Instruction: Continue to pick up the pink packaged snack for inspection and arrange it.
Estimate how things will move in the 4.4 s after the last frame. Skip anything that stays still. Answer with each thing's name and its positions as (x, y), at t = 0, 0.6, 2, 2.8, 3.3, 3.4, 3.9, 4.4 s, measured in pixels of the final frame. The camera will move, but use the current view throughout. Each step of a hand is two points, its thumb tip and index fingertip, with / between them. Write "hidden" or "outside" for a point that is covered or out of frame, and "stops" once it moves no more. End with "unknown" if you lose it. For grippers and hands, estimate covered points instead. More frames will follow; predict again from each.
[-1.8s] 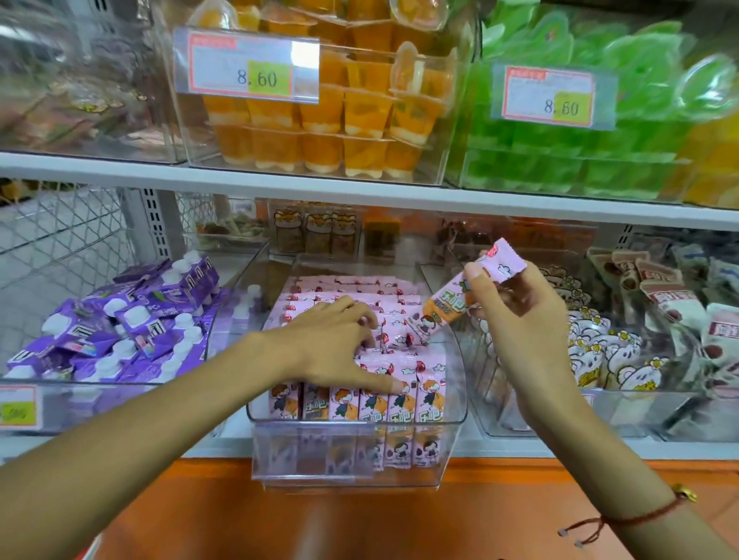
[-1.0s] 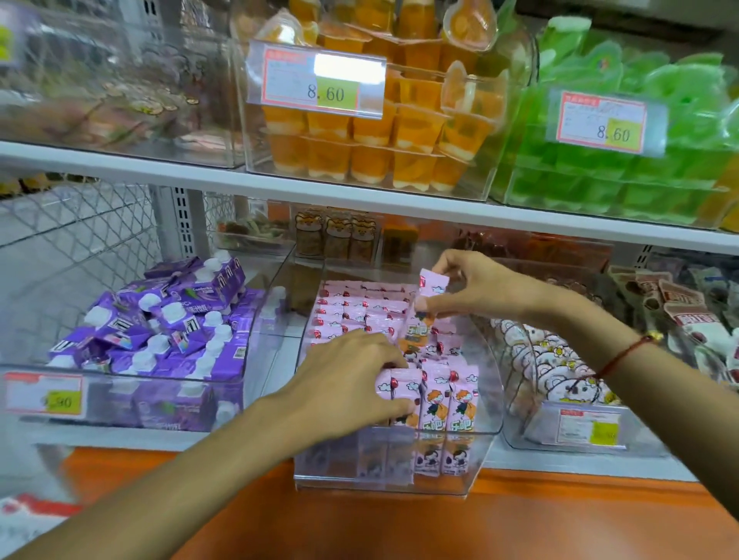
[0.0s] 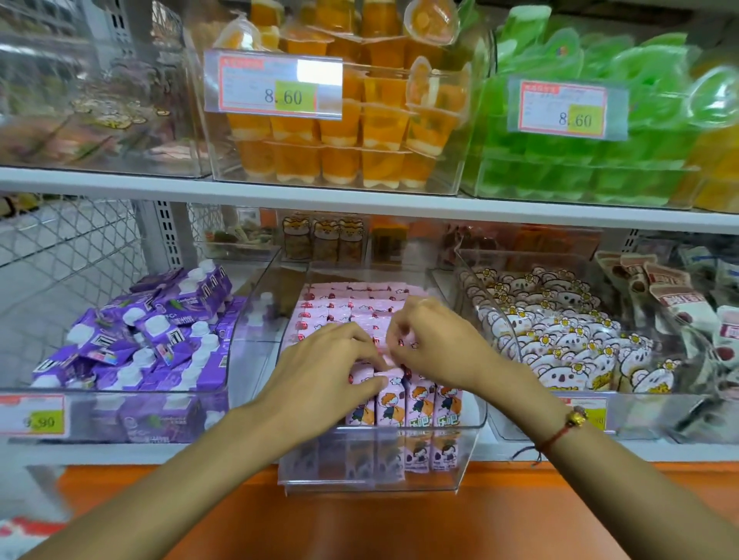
pink snack packet: (390, 356) (405, 329) (384, 328) (387, 333) (369, 297) (366, 297) (347, 295) (362, 326)
left hand: (392, 375)/(390, 361) (415, 360)/(386, 319) (364, 347)/(377, 313) (379, 329)/(391, 330) (379, 317)/(367, 300) (377, 311)/(354, 282) (347, 292)/(334, 264) (368, 317)/(349, 282)
right hand: (384, 337)/(390, 343) (423, 297)/(420, 300) (389, 361)/(392, 316) (385, 327)/(384, 306) (372, 345)/(378, 292) (380, 335)/(376, 295) (406, 335)/(394, 331) (385, 401)/(385, 366)

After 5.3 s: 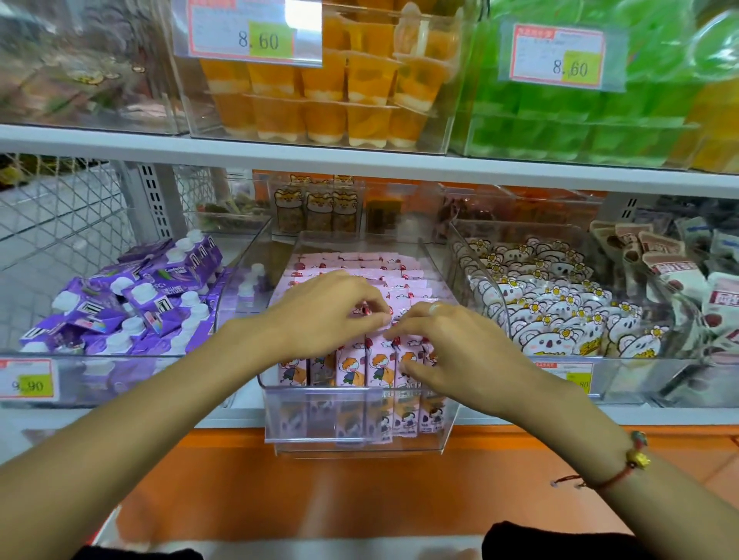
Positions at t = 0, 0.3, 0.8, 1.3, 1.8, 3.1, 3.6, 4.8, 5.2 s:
pink snack packet: (380, 375) (380, 375) (365, 298) (374, 282) (376, 288) (366, 281) (423, 287) (379, 379) (379, 379)
left hand: (392, 314)/(389, 315) (390, 357)/(387, 323) (353, 269)/(352, 243) (391, 320)/(373, 265) (387, 312)/(377, 272) (377, 303)/(373, 261) (368, 367)/(371, 311) (380, 258)/(386, 243) (382, 255)/(378, 253)
right hand: (394, 352)/(375, 324) (398, 339)/(394, 326) (374, 286)/(360, 278) (366, 287)/(378, 279) (380, 279)/(394, 269) (398, 243)/(383, 277) (418, 272)/(443, 248) (443, 309)/(435, 278) (440, 308)/(437, 284)

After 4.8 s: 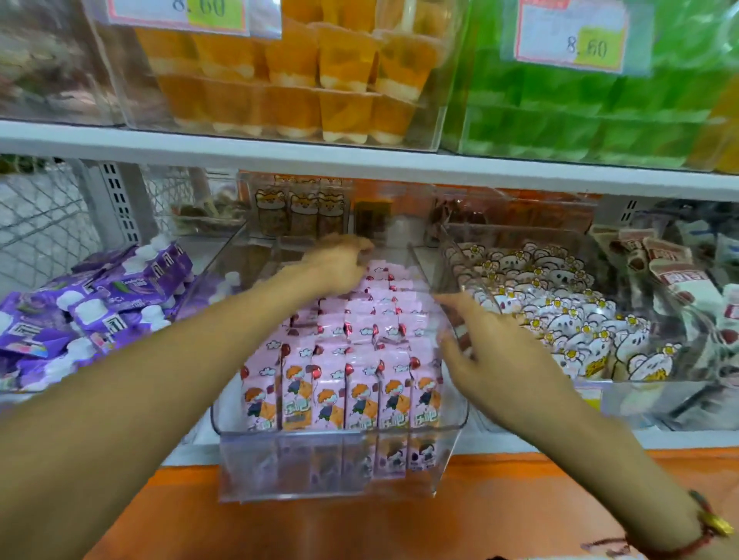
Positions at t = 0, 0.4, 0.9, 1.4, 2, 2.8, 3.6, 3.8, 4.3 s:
pink snack packet: hidden hidden (353, 248) (365, 323) (356, 316) (358, 324) (320, 286) (340, 279) (316, 242)
left hand: (366, 265)/(373, 248) (369, 262)/(364, 259) (327, 200)/(327, 207) (329, 308)/(329, 276) (351, 335)/(353, 306) (347, 310)/(360, 314) (331, 297)/(325, 277) (320, 293)/(266, 216) (299, 274)/(274, 237)
right hand: (435, 328)/(426, 292) (431, 327)/(428, 299) (422, 305)/(424, 269) (356, 306)/(347, 314) (365, 293)/(344, 293) (364, 301)/(363, 274) (329, 337)/(351, 275) (365, 292)/(386, 250) (397, 325)/(405, 278)

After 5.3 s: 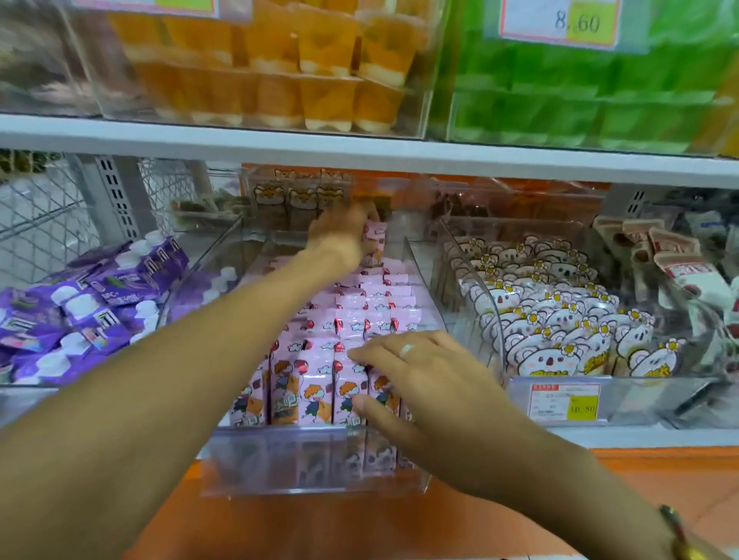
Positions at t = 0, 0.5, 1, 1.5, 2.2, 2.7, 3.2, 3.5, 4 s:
pink snack packet: (372, 242) (365, 260) hidden hidden hidden hidden hidden hidden hidden
pink snack packet: hidden hidden (368, 245) (331, 276) (341, 288) (338, 301) (355, 321) (343, 292) (318, 274)
left hand: (369, 241)/(372, 219) (376, 262)/(368, 265) (354, 217)/(358, 218) (293, 232)/(305, 228) (349, 323)/(325, 284) (352, 327)/(336, 277) (338, 300)/(360, 318) (339, 322)/(339, 273) (324, 311)/(330, 258)
right hand: (344, 390)/(335, 339) (397, 339)/(378, 305) (434, 331)/(425, 298) (341, 302)/(346, 264) (342, 274)/(343, 278) (345, 290)/(337, 296) (356, 275)/(357, 288) (350, 301)/(357, 253) (336, 314)/(348, 253)

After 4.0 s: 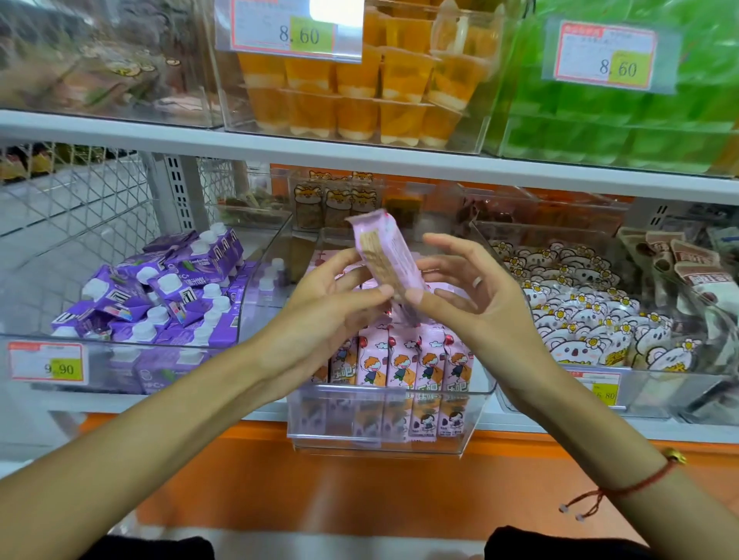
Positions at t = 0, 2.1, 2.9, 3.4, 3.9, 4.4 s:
pink snack packet: (389, 263) (409, 247) (398, 246) (413, 262) hidden hidden
pink snack packet: hidden hidden hidden hidden (416, 260) (360, 255)
left hand: (393, 294)/(395, 251) (414, 245)/(411, 224) (413, 252)/(405, 233) (419, 263)/(415, 255) (418, 241)/(415, 242) (336, 221)/(339, 216)
right hand: (407, 295)/(417, 247) (443, 273)/(434, 252) (415, 279)/(412, 277) (412, 344)/(404, 321) (411, 344)/(405, 325) (417, 313)/(407, 312)

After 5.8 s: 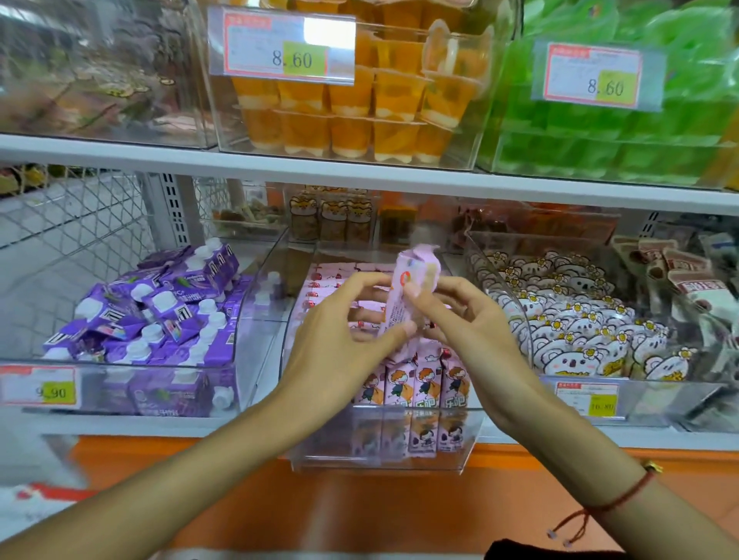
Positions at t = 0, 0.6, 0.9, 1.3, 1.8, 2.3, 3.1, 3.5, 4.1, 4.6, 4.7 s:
pink snack packet: (408, 298) (410, 289) (398, 282) (385, 262) (420, 271) (394, 266) (399, 285) hidden hidden hidden hidden
pink snack packet: hidden hidden hidden hidden hidden hidden hidden hidden (391, 262) (397, 322) (395, 322)
left hand: (416, 321)/(404, 278) (395, 319)/(408, 275) (397, 322)/(404, 273) (391, 281)/(380, 259) (385, 293)/(385, 246) (398, 267)/(390, 240) (408, 286)/(407, 289) (413, 294)/(410, 292) (375, 226)/(379, 226) (364, 301)/(376, 273) (370, 326)/(392, 290)
right hand: (409, 290)/(405, 284) (407, 318)/(409, 269) (403, 317)/(404, 268) (407, 305)/(420, 265) (463, 264)/(460, 257) (402, 362)/(393, 329) (404, 364)/(393, 328) (452, 320)/(444, 289) (454, 308)/(455, 274) (386, 317)/(384, 304) (388, 310)/(387, 300)

